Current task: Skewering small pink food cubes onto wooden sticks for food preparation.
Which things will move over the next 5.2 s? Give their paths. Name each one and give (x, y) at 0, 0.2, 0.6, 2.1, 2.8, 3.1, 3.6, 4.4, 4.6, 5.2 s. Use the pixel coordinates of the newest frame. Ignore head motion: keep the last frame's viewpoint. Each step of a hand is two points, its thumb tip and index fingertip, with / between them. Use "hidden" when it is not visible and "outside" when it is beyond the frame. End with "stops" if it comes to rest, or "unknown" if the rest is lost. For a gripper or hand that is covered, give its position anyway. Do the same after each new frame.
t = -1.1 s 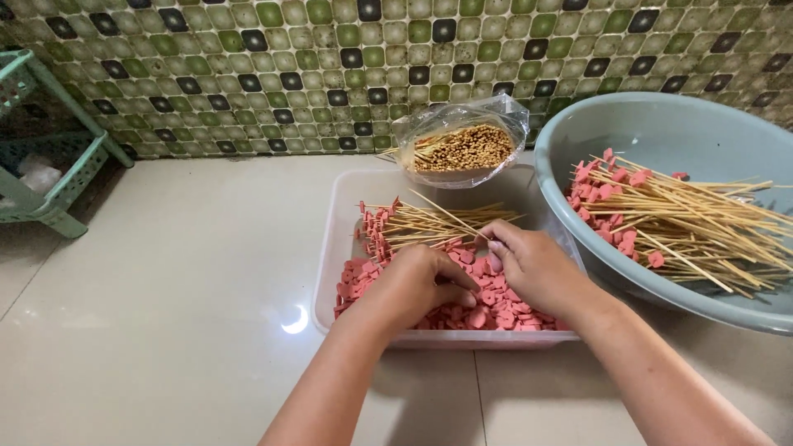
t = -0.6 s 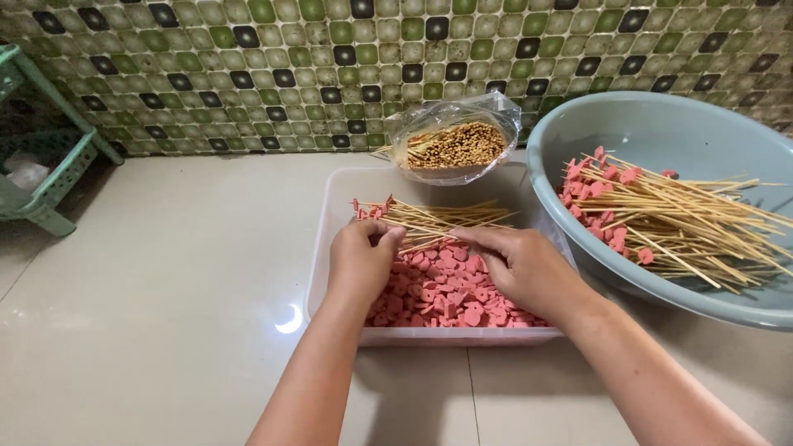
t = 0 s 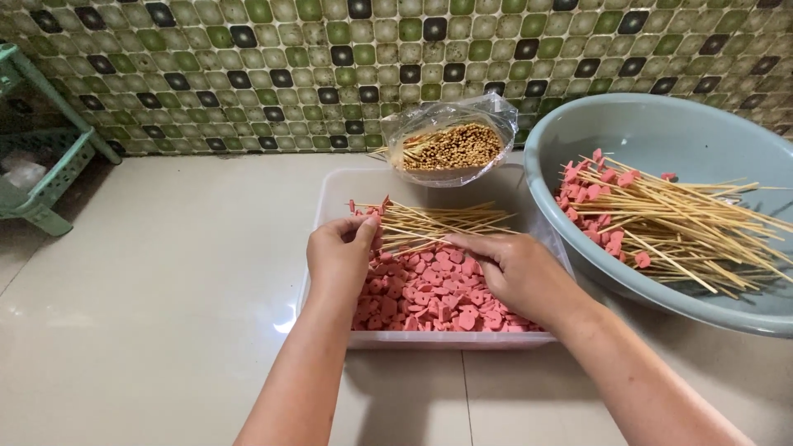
left hand: (372, 226)/(373, 227) (377, 226)/(377, 226) (376, 227)/(377, 226) (417, 183)/(403, 186) (402, 160)/(411, 158) (469, 187)/(471, 179) (514, 276)/(507, 272) (472, 324)/(478, 298) (467, 325)/(473, 305) (468, 317)/(472, 297)
right hand: (490, 259)/(452, 244) (494, 260)/(453, 243) (494, 261)/(454, 243) (474, 255)/(458, 238) (479, 260)/(467, 256) (481, 254)/(470, 254) (503, 210)/(481, 201) (497, 236)/(469, 221) stops

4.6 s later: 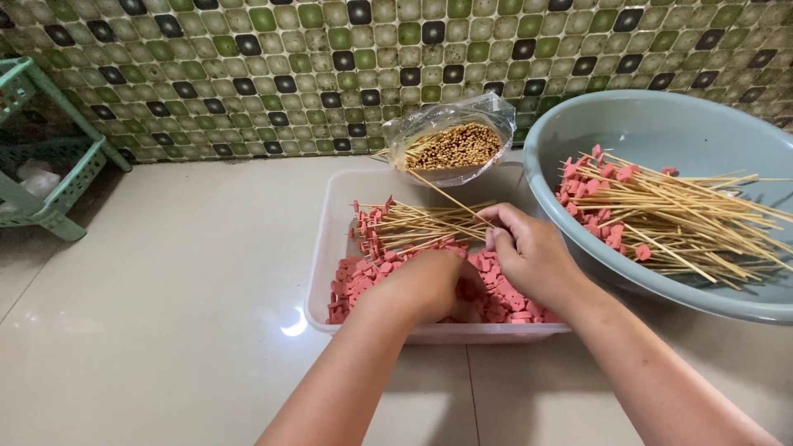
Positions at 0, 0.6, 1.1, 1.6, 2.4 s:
wooden skewer: (451, 198) (447, 201) (447, 208) (443, 216) (424, 226)
small pink food piece: hidden hidden hidden (457, 277) (381, 211)
left hand: (472, 321)/(478, 302) (473, 314)/(477, 293) (460, 275)/(467, 259) (463, 295)/(458, 278) (379, 219)/(377, 205)
right hand: (500, 233)/(474, 219) (501, 237)/(471, 222) (491, 236)/(468, 216) (485, 244)/(464, 232) (486, 258)/(458, 241)

